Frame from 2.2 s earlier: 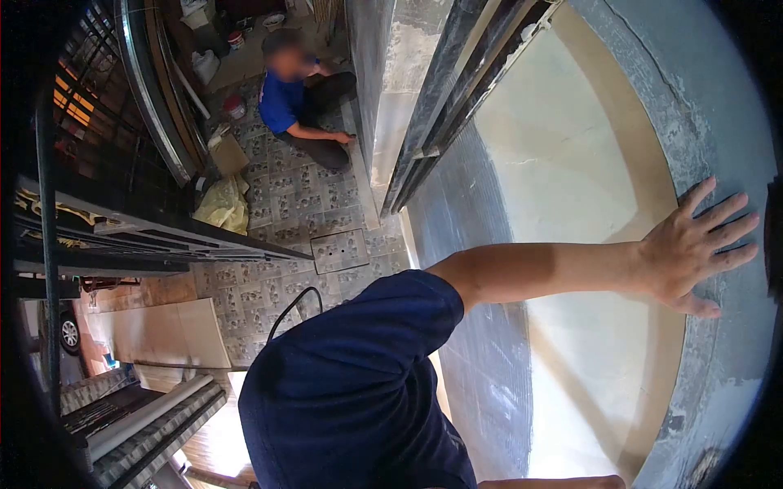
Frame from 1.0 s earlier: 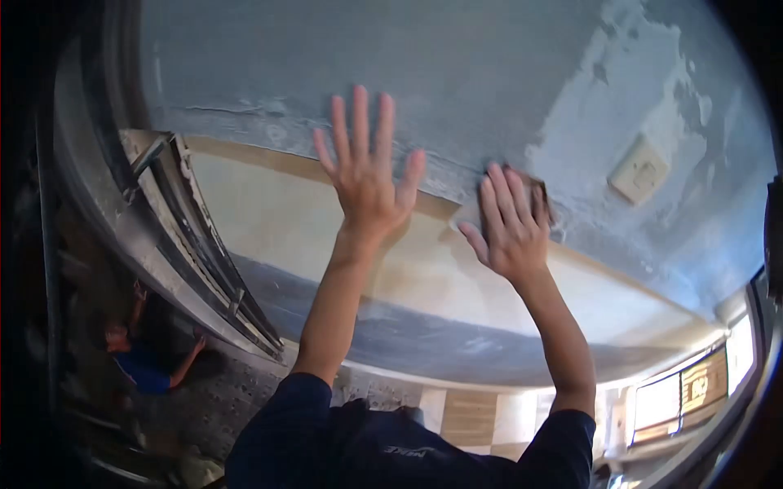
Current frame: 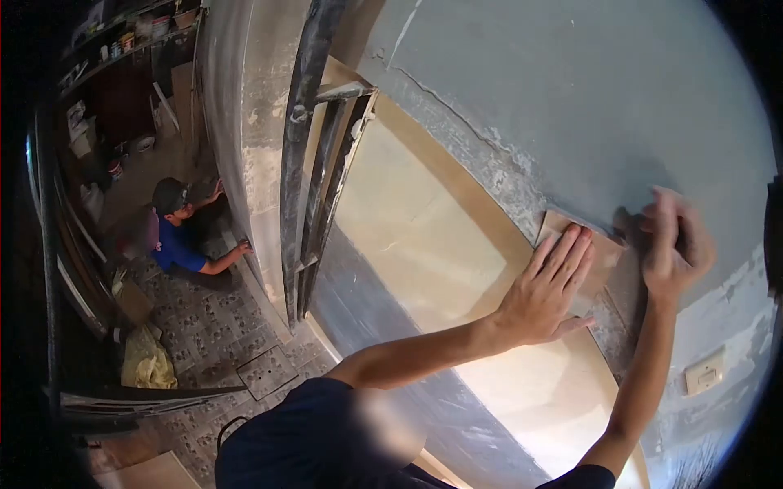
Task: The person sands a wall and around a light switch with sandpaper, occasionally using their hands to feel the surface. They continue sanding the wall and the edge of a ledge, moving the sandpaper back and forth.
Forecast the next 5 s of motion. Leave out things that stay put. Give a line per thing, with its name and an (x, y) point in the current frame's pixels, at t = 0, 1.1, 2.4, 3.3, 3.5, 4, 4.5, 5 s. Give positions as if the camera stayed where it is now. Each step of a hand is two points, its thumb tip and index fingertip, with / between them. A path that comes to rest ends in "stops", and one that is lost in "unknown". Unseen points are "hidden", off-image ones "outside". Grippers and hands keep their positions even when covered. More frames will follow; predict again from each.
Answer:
folded sandpaper sheet: (580, 253) (391, 76) (514, 181) (555, 281) (550, 235) (579, 290) (611, 370) (619, 370)
left hand: (590, 319)/(580, 242) (442, 77)/(381, 68) (554, 274)/(504, 180) (556, 354)/(562, 277) (559, 331)/(559, 243) (584, 364)/(592, 284) (585, 430)/(624, 371) (590, 402)/(620, 373)
right hand: (660, 203)/(653, 195) (628, 208)/(630, 214) (651, 253)/(652, 267) (690, 291)/(699, 282) (710, 283)/(707, 274) (711, 274)/(694, 299) (730, 277)/(711, 288) (583, 413)/(619, 387)

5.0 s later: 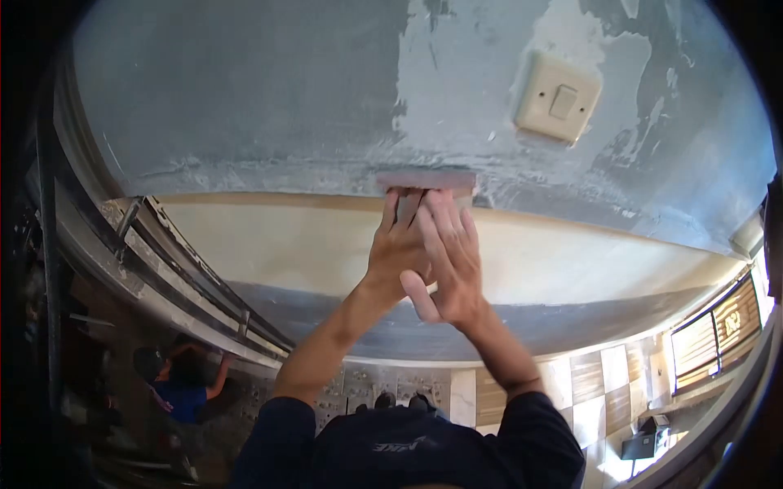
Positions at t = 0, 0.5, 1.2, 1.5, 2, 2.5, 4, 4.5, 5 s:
folded sandpaper sheet: (427, 196) (444, 81) (444, 77) (438, 99) (447, 76) (436, 127) outside (585, 170) (676, 129)
left hand: (453, 242)/(448, 194) (461, 177)/(460, 124) (358, 63)/outside (352, 98)/(307, 33) (349, 124)/(302, 56) (348, 118)/(295, 56) (453, 184)/(423, 121) (463, 193)/(438, 134) (488, 206)/(438, 137)
right hand: (404, 271)/(419, 216) (391, 167)/(458, 76) (383, 97)/(437, 32) (382, 147)/(424, 84) (377, 105)/(400, 37) (401, 179)/(416, 122) (556, 18)/outside (576, 195)/(587, 166) (645, 144)/(664, 123)

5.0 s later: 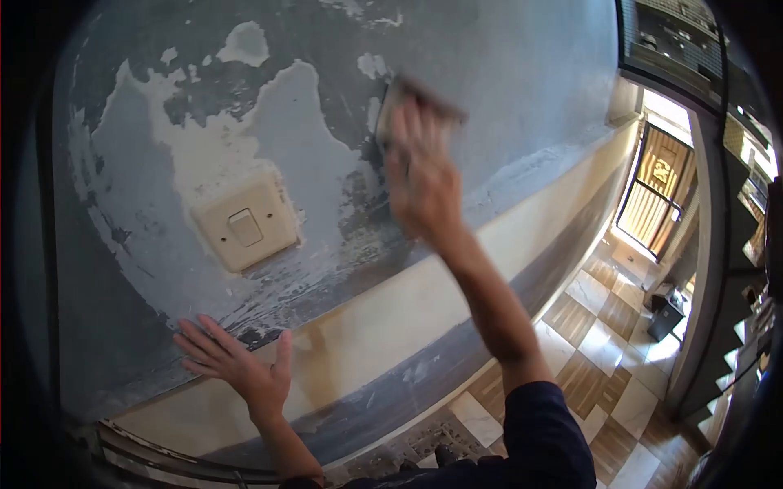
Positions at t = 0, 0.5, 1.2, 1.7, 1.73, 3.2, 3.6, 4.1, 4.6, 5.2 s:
folded sandpaper sheet: (416, 112) (339, 27) (358, 123) (419, 134) (392, 160) (457, 228) (474, 221) (514, 172) (492, 192) (508, 182)
left hand: (283, 332)/(198, 316) (287, 333)/(201, 317) (301, 334)/(210, 321) (300, 334)/(213, 317) (300, 334)/(214, 317) (312, 345)/(220, 324) (315, 333)/(223, 318) unknown
right hand: (388, 162)/(396, 121) (318, 86)/(313, 37) (336, 172)/(328, 128) (386, 193)/(390, 156) (368, 214)/(369, 176) (431, 261)/(431, 234) (465, 245)/(465, 228) (508, 185)/(504, 176) (488, 210)/(488, 196) (500, 191)/(498, 189)

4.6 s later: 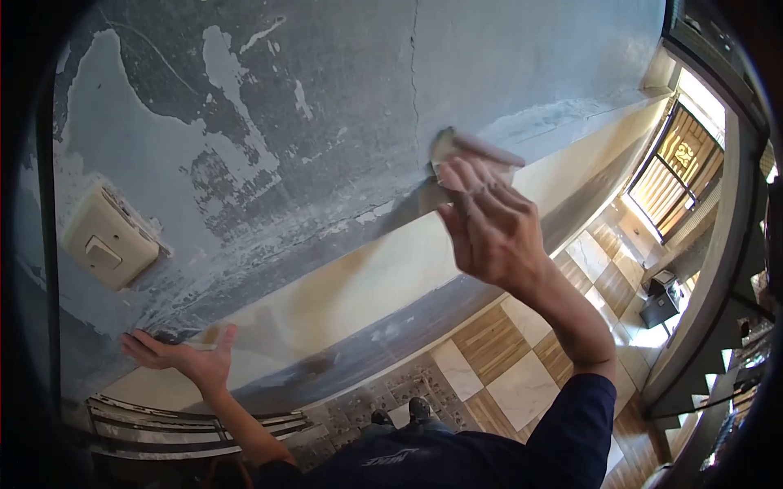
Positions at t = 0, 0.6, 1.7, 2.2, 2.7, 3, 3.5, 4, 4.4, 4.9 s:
folded sandpaper sheet: (472, 159) (504, 143) (354, 231) (367, 224) (380, 216) (388, 212) (484, 163) (545, 122) (523, 144) (561, 113)
right hand: (462, 186)/(466, 164) (489, 157)/(488, 151) (331, 279)/(325, 251) unknown

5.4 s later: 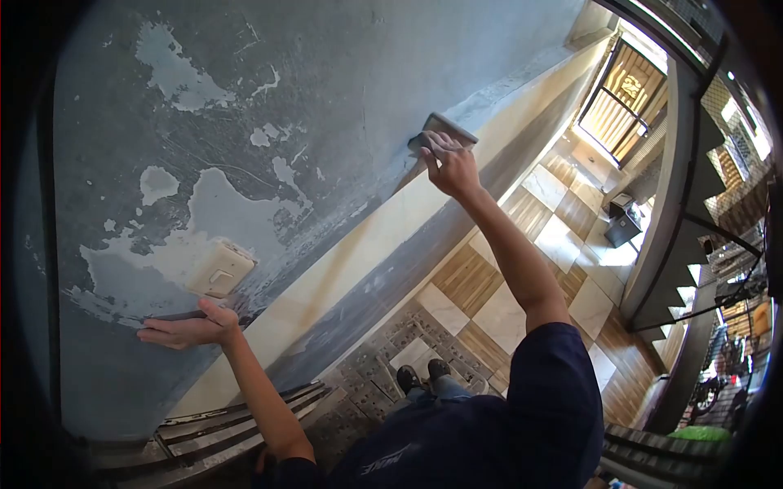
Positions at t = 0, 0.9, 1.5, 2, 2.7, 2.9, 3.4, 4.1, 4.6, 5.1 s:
folded sandpaper sheet: (445, 136) (510, 85) (475, 112) (454, 128) (446, 130) (458, 119) (480, 108) (482, 106) (478, 106) (450, 126)
left hand: (197, 299)/(146, 319) (361, 193)/(298, 158) (357, 183)/(302, 154) (360, 183)/(304, 153) (363, 181)/(308, 151) stops
right hand: (425, 146)/(426, 136) (502, 86)/(499, 83) (468, 124)/(461, 121) (447, 140)/(445, 138) (430, 141)/(429, 133) (451, 128)/(444, 124) (460, 124)/(454, 121) (463, 113)/(460, 111) (467, 112)/(468, 116) (448, 129)/(449, 126)

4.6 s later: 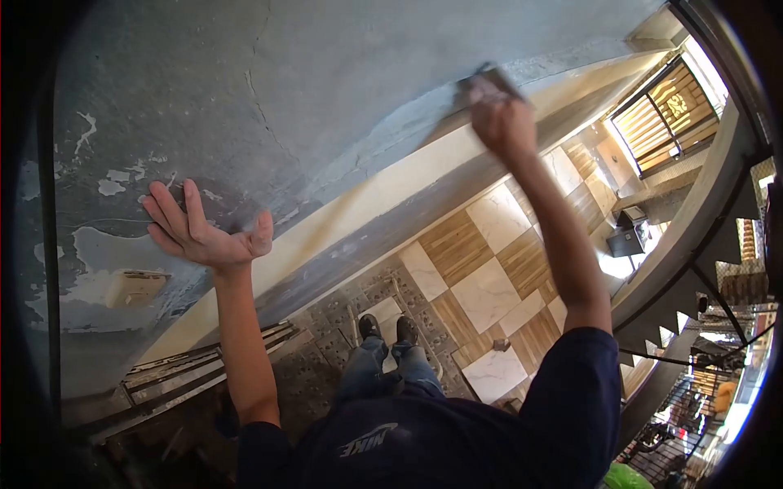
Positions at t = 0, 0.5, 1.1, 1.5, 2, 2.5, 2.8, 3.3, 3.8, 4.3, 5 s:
folded sandpaper sheet: (492, 88) (442, 109) (499, 92) (516, 82) (553, 68) (549, 65) (557, 62) (494, 101) (565, 62) (609, 121) (527, 70)
left hand: (265, 213)/(184, 179) (265, 210)/(185, 178) (442, 170)/(435, 149) (457, 161)/(421, 157) stops
right hand: (472, 94)/(475, 98) (436, 115)/(443, 108) (485, 101)/(475, 93) (507, 83)/(501, 77) (541, 69)/(534, 66) (530, 73)/(523, 66) (531, 74)/(525, 70) (496, 96)/(487, 87) (544, 68)/(537, 74) (610, 98)/(610, 113) (534, 67)/(527, 69)

